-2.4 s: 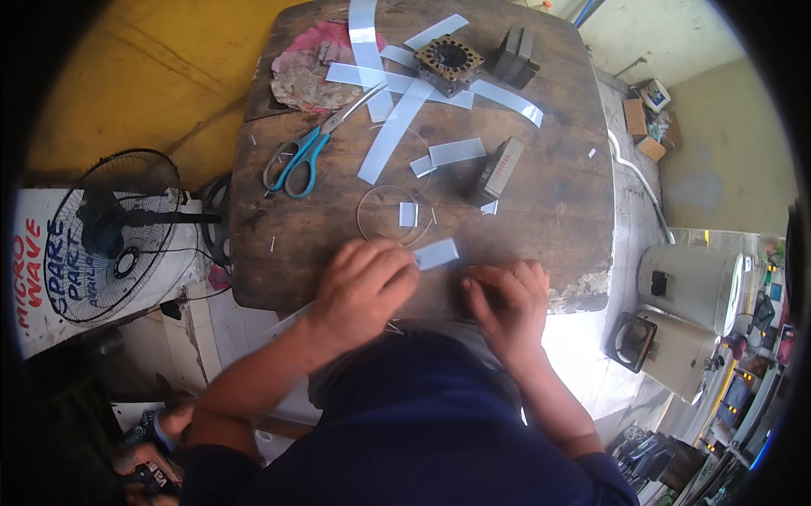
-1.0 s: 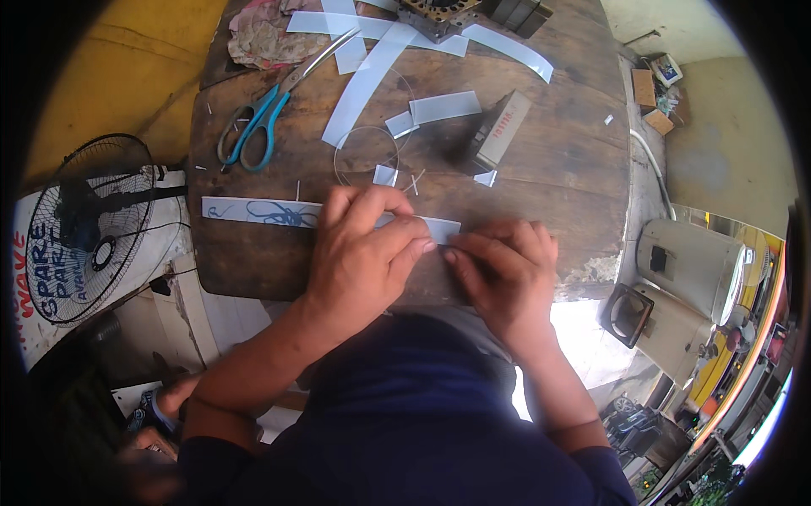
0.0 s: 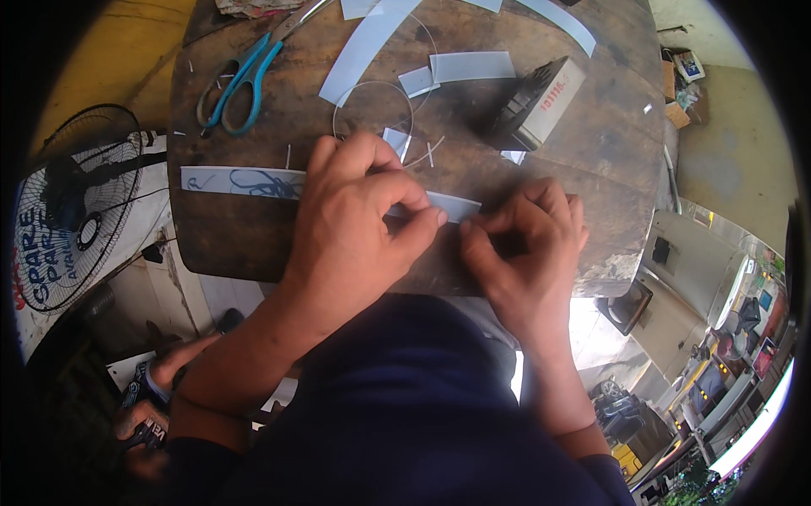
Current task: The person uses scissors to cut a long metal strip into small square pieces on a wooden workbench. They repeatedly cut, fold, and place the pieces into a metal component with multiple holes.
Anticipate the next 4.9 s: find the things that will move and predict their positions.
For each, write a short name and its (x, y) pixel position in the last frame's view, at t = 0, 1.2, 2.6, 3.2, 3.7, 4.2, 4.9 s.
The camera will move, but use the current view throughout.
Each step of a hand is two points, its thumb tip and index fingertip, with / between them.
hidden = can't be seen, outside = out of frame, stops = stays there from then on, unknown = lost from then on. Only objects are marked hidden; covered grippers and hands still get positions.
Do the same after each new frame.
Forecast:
long pale strip with black scribbles: (302, 186) (295, 181) (254, 177) (328, 185) (324, 181) (328, 182) (351, 184)
left hand: (427, 212)/(416, 204) (426, 206)/(409, 200) (379, 199)/(361, 191) (351, 193)/(329, 185) (310, 186)/(289, 182) (321, 194)/(298, 185) (331, 193)/(310, 189)
right hand: (475, 232)/(490, 238) (498, 252)/(475, 226) (462, 254)/(423, 212) (424, 254)/(377, 205) (427, 251)/(355, 200) (413, 254)/(355, 200) (440, 256)/(382, 203)

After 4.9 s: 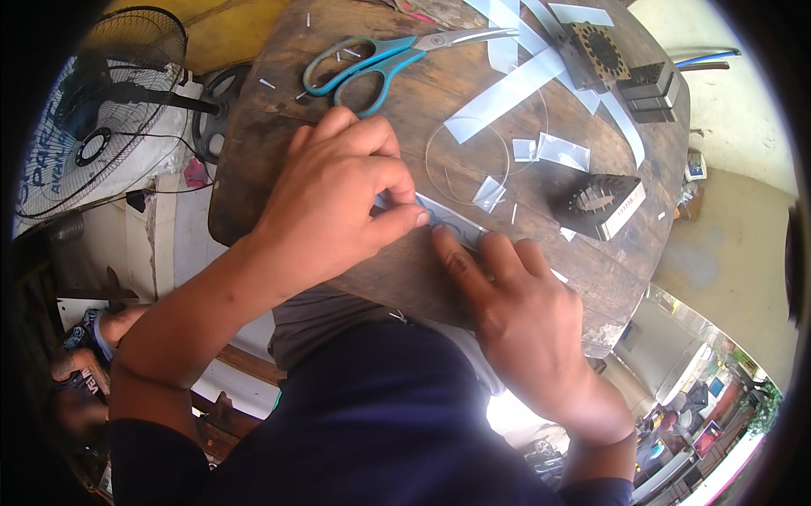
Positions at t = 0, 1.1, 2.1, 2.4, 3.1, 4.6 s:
long pale strip with black scribbles: (433, 213) (394, 191) (431, 207) (441, 216) (433, 209) (522, 181)
teal-handled scissors: (400, 52) (400, 52) (400, 52) (400, 52) (400, 52) (435, 338)
left hand: (411, 214)/(393, 203) (360, 191)/(342, 179) (397, 204)/(379, 193) (382, 193)/(362, 184) (335, 162)/(316, 157) (564, 302)/(604, 202)
right hand: (490, 298)/(453, 239) (437, 270)/(397, 207) (476, 284)/(431, 220) (475, 274)/(416, 217) (450, 256)/(376, 195) (620, 281)/(613, 265)

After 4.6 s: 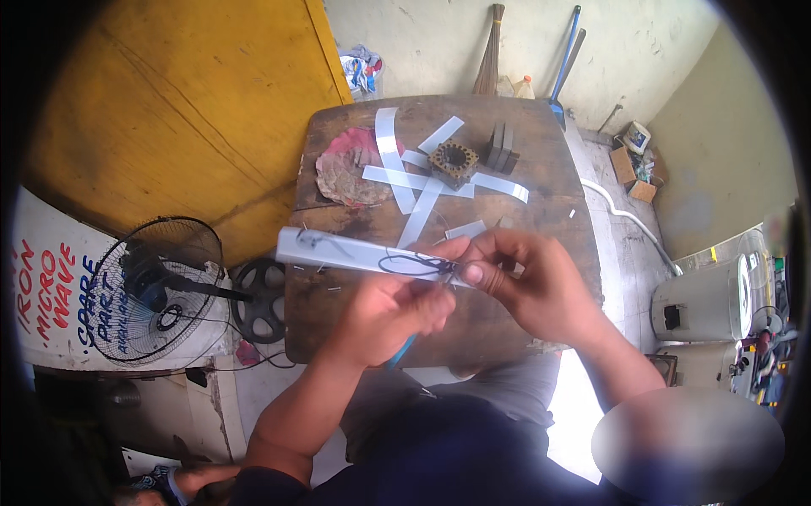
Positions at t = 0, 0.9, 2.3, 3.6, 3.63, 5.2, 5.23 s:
long pale strip with black scribbles: (399, 262) (408, 196) (350, 238) (395, 280) (398, 299) (560, 184) (564, 180)
teal-handled scissors: (408, 343) (374, 321) hidden (244, 230) (246, 230) (357, 236) (357, 236)
left hand: (443, 294)/(451, 247) (422, 283)/(430, 278) (448, 292)/(460, 277) (276, 172)/(283, 149) (307, 217)/(323, 179) (413, 269)/(420, 247) (420, 280)/(426, 258)
right hand: (469, 271)/(475, 268) (467, 200)/(449, 167) (459, 290)/(458, 323) (493, 321)/(506, 347) (494, 326)/(510, 340) (525, 223)/(516, 212) (524, 218)/(517, 205)

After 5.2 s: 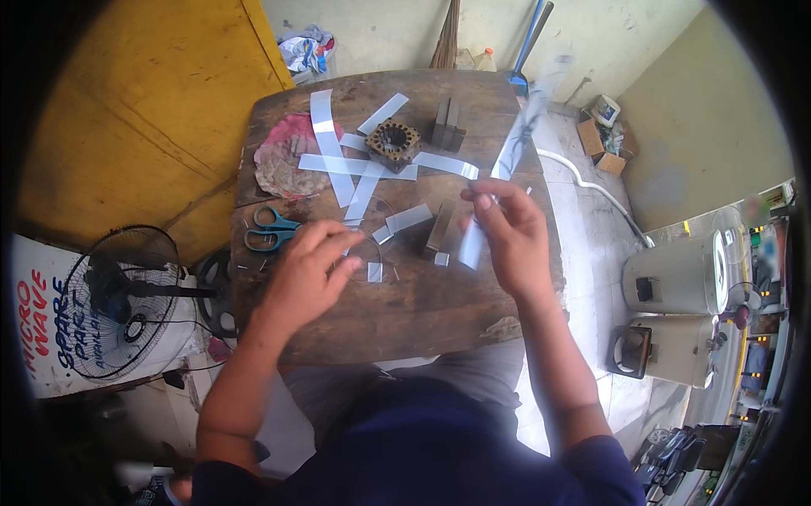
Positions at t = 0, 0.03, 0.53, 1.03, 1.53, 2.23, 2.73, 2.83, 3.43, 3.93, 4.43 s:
long pale strip with black scribbles: (509, 158) (514, 154) (474, 127) (473, 142) (436, 237) (414, 291) (426, 259) (435, 240) (445, 210) (432, 247) (428, 263)
left hand: (353, 257)/(359, 233) (361, 268)/(366, 245) (403, 307)/(407, 289) (428, 246)/(425, 260) (394, 332)/(391, 344) (367, 389)/(368, 398) (378, 364)/(380, 374) (386, 347)/(387, 360) (404, 304)/(403, 322) (393, 341)/(392, 359) (381, 368)/(380, 381)
right hand: (470, 202)/(461, 190) (468, 197)/(461, 182) (434, 210)/(434, 183) (434, 224)/(432, 196) (435, 223)/(435, 196) (436, 225)/(437, 194) (439, 216)/(459, 153) (437, 214)/(459, 151) (440, 207)/(456, 147) (438, 220)/(446, 161) (440, 219)/(446, 168)

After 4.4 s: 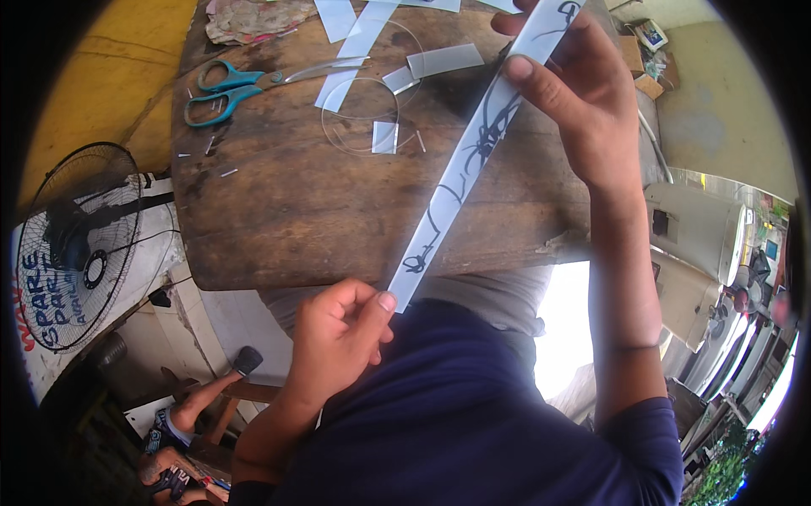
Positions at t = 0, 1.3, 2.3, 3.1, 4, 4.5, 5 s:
long pale strip with black scribbles: (482, 139) (685, 187) (693, 206) (703, 209) (694, 219) (687, 211) (674, 208)
teal-handled scissors: (255, 83) (255, 83) (213, 86) (522, 174) (557, 167) (543, 175) (554, 169)
left hand: (386, 296)/(384, 313) (418, 13)/outside (210, 138)/(191, 125) (513, 268)/(505, 146) (532, 253)/(546, 140) (523, 257)/(525, 145) (522, 253)/(537, 142)
right hand: (521, 67)/outside (597, 122)/(602, 120) (596, 100)/(581, 80) (620, 109)/(605, 90) (594, 116)/(589, 106) (601, 119)/(585, 95) (584, 119)/(579, 106)

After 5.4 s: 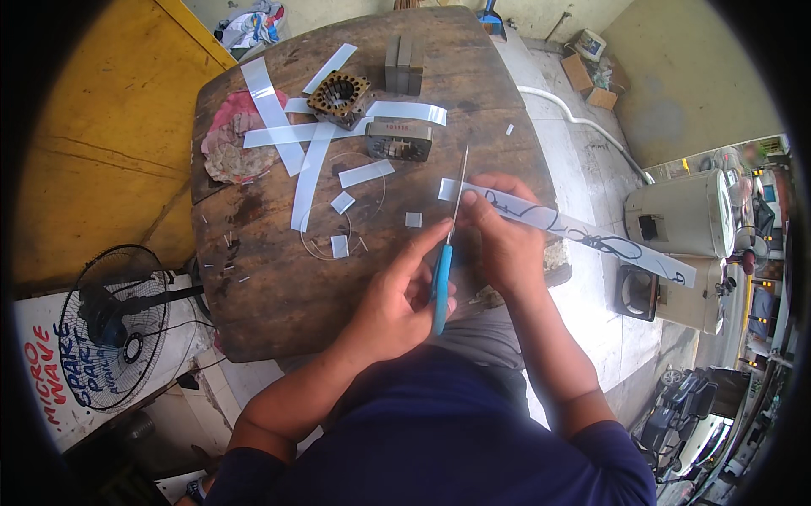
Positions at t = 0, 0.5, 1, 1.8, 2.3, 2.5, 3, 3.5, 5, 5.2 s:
long pale strip with black scribbles: (573, 229) (570, 225) (596, 145) (545, 75) (554, 122) (542, 232) (593, 205) (623, 215) (587, 162) (543, 102)
teal-handled scissors: (449, 240) (444, 240) (322, 234) (255, 214) (223, 205) (223, 205) (223, 205) (223, 205) (223, 205) (229, 201)
grey slotted stator core with red print: (398, 139) (398, 139) (398, 139) (437, 147) (417, 202) (425, 214) (430, 236) (430, 234) (429, 186) (415, 148)
small square piece of pale strip: hidden (442, 189) hidden hidden (365, 189) (383, 198) (408, 196) (411, 245) hidden hidden
left hand: (452, 305)/(443, 222) (451, 305)/(437, 223) (337, 281)/(309, 220) (295, 111)/(289, 106) (362, 191)/(353, 173) (378, 201)/(369, 180) (408, 209)/(404, 186) (400, 252)/(399, 240) (353, 226)/(328, 192) (232, 219)/(220, 210)
right hand: (467, 193)/(469, 182) (461, 193)/(463, 184) (473, 181)/(468, 177) (445, 137)/(456, 137) (421, 192)/(415, 154) (407, 213)/(402, 182) (422, 204)/(426, 196) (492, 180)/(419, 190) (484, 136)/(419, 138) (442, 111)/(406, 105)

